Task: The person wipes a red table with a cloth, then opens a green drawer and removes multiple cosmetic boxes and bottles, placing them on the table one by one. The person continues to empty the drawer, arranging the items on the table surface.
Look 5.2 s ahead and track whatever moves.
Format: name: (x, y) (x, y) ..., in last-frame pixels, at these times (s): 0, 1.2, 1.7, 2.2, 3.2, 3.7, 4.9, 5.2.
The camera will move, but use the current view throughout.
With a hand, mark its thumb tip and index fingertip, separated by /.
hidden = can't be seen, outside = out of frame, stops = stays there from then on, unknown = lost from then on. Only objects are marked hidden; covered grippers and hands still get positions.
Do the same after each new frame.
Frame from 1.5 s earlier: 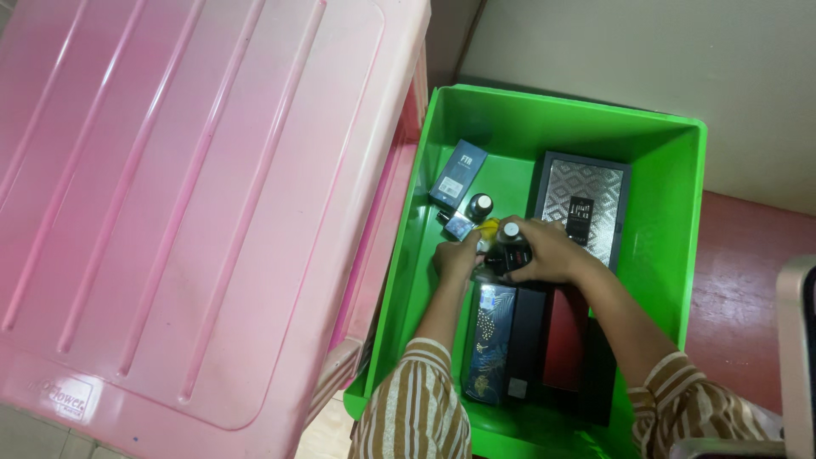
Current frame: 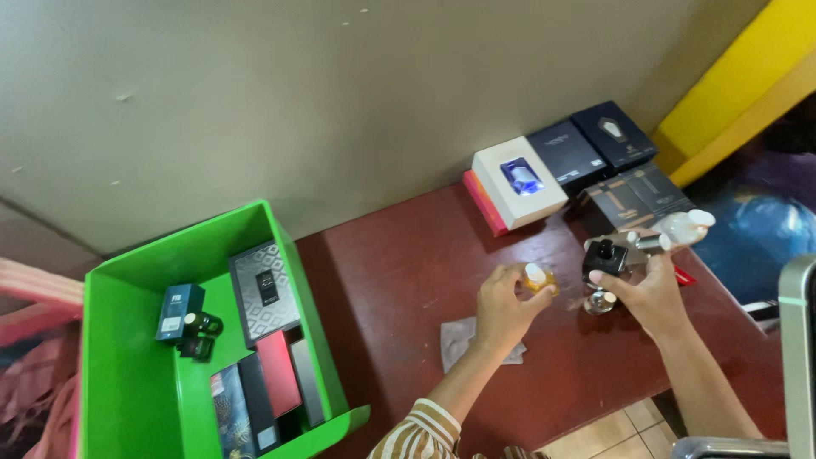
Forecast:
yellow bottle with white cap: (538, 278) (615, 331) (608, 325) stops
square black perfume bottle: (604, 259) (629, 346) (621, 346) stops
clear bottle with silver cap: (645, 244) (642, 327) stops
dark round bottle with white cap: (203, 324) (203, 324) (203, 324) (203, 324) (203, 324) (203, 324) (216, 337) (221, 341)
small blue FTR box: (179, 312) (179, 312) (179, 312) (179, 312) (179, 312) (179, 312) (179, 312) (167, 326)
left hand: (554, 289)/(535, 273) (601, 337)/(602, 321) (596, 337)/(595, 322) (594, 345)/(592, 330) (290, 384)/(270, 377) (228, 374)/(213, 364) (236, 340)/(219, 328) (234, 341)/(221, 334)
right hand: (594, 276)/(609, 242) (616, 361)/(647, 330) (617, 361)/(632, 349) (632, 370)/(649, 358) (369, 341)/(362, 336) (255, 367)/(245, 348) (237, 352)/(233, 333) (236, 354)/(234, 335)

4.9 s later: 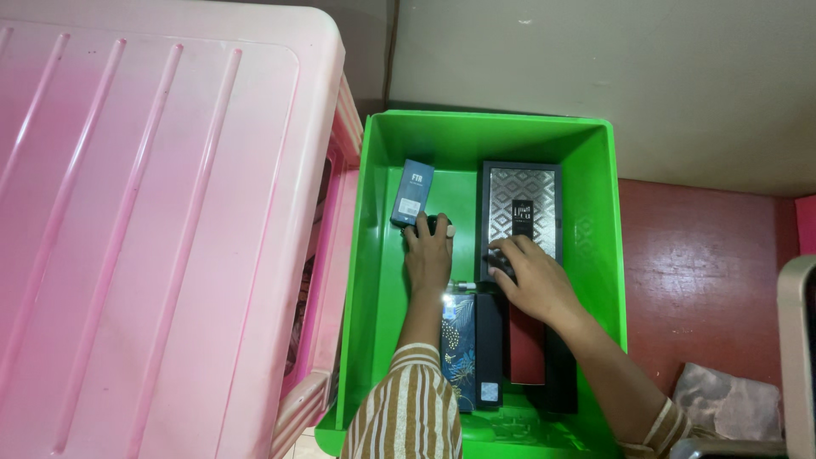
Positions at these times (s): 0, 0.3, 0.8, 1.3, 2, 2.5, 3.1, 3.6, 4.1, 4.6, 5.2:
dark round bottle with white cap: (441, 228) (437, 232) (446, 246) (451, 252) (430, 235) (574, 286) (800, 351) outside outside outside outside
small black cube bottle: (413, 235) hidden hidden hidden hidden hidden (742, 330) outside outside outside outside
small slim dark bottle: (500, 263) (496, 262) (499, 264) (499, 266) (524, 260) (605, 297) (813, 352) hidden hidden hidden hidden
left hand: (450, 239)/(440, 218) (443, 237)/(430, 221) (459, 248)/(439, 225) (455, 267)/(449, 234) (444, 247)/(431, 216) (583, 304)/(583, 261) (758, 361)/(714, 286) outside (810, 446)/outside (801, 433)/outside outside
right hand: (494, 271)/(493, 247) (492, 273)/(492, 248) (492, 273)/(494, 251) (493, 275)/(493, 252) (506, 261)/(505, 244) (580, 323)/(574, 256) (760, 376)/(811, 339) outside outside outside outside

